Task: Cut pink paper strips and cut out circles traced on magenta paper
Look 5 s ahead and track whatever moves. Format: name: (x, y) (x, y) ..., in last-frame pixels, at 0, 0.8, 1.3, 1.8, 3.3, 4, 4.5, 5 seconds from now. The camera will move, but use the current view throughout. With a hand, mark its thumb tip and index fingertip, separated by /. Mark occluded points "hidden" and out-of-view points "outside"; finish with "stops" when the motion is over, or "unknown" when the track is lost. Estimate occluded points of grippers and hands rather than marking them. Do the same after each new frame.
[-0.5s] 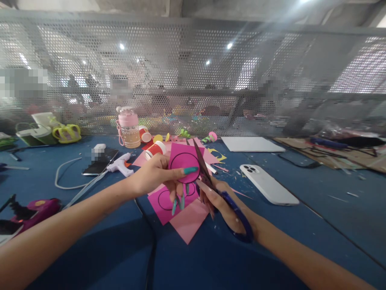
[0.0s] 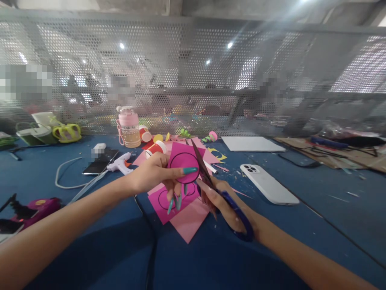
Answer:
blue-handled scissors: (214, 188) (213, 187) (214, 186) (213, 187) (214, 187) (214, 189) (209, 190) (194, 192)
magenta paper piece with one traced circle: (183, 166) (186, 160) (187, 162) (188, 164) (188, 166) (186, 168) (181, 169) (161, 177)
left hand: (192, 174)/(182, 191) (193, 161)/(182, 171) (195, 167)/(188, 172) (194, 168)/(188, 178) (195, 170)/(182, 178) (193, 173)/(180, 182) (185, 175)/(182, 183) (166, 178)/(164, 188)
right hand: (197, 187)/(202, 196) (203, 179)/(204, 195) (203, 180)/(204, 196) (201, 180)/(203, 193) (200, 182)/(201, 194) (201, 186)/(201, 198) (198, 180)/(202, 199) (173, 181)/(189, 200)

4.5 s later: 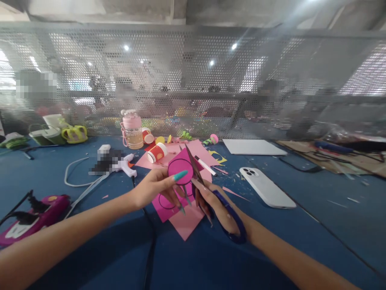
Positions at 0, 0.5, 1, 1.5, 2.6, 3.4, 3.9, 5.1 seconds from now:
blue-handled scissors: (206, 190) (193, 192) (181, 185) (182, 182) (184, 183) (182, 183) (182, 183) (179, 185)
magenta paper piece with one traced circle: (180, 171) (162, 177) (153, 174) (153, 174) (155, 175) (155, 176) (155, 177) (152, 175)
left hand: (184, 176)/(181, 183) (166, 179)/(165, 187) (158, 174)/(155, 185) stops
right hand: (196, 181)/(200, 198) (173, 181)/(188, 200) (165, 180)/(179, 194) (167, 176)/(176, 191) (170, 181)/(178, 192) (167, 184)/(177, 192) (168, 182)/(177, 194) (166, 181)/(175, 194)

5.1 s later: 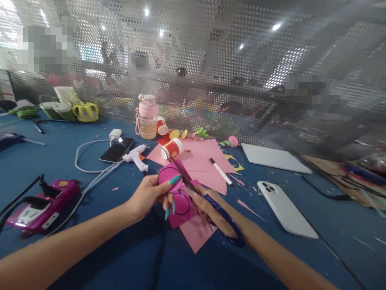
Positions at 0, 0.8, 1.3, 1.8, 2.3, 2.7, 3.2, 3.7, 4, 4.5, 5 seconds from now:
left hand: (179, 181)/(172, 194) (178, 184)/(170, 195) (178, 182)/(173, 194) (177, 180)/(175, 186) (179, 183)/(175, 191) (178, 182)/(174, 190) (176, 175)/(171, 180) (177, 182)/(171, 187) stops
right hand: (187, 191)/(191, 202) (188, 191)/(191, 203) (191, 189)/(188, 203) (191, 189)/(195, 204) (191, 188)/(198, 204) (191, 190)/(196, 205) (191, 190)/(196, 207) (191, 189)/(195, 203) (190, 189)/(197, 204) (192, 194)/(195, 206) (194, 191)/(198, 207)

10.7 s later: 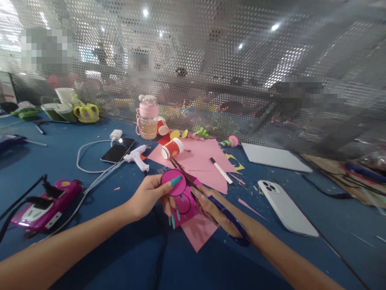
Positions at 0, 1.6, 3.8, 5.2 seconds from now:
left hand: (181, 183)/(175, 193) (180, 183)/(176, 192) (180, 183)/(175, 185) (178, 181)/(172, 188)

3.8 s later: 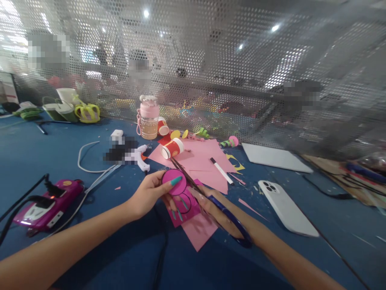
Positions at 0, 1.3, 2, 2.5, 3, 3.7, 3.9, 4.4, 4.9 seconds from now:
blue-handled scissors: (204, 195) (203, 195) (204, 196) (204, 197) (205, 199) (207, 190) (212, 189) (206, 187) (206, 187)
magenta paper piece with one traced circle: (174, 182) (174, 183) (172, 183) (172, 183) (171, 183) (172, 178) (171, 176) (168, 169) (170, 170)
left hand: (181, 182)/(176, 185) (179, 181)/(173, 187) (177, 180)/(175, 184) (177, 181)/(173, 186) (176, 183)/(172, 186) (179, 182)/(173, 176) (178, 182)/(174, 164) (177, 181)/(167, 157) (178, 185)/(168, 160)
right hand: (194, 194)/(195, 204) (193, 192)/(197, 205) (191, 191)/(200, 208) (193, 195)/(203, 210) (190, 197)/(200, 212) (206, 182)/(201, 198) (212, 178)/(199, 195) (214, 170)/(204, 200) (212, 170)/(205, 200)

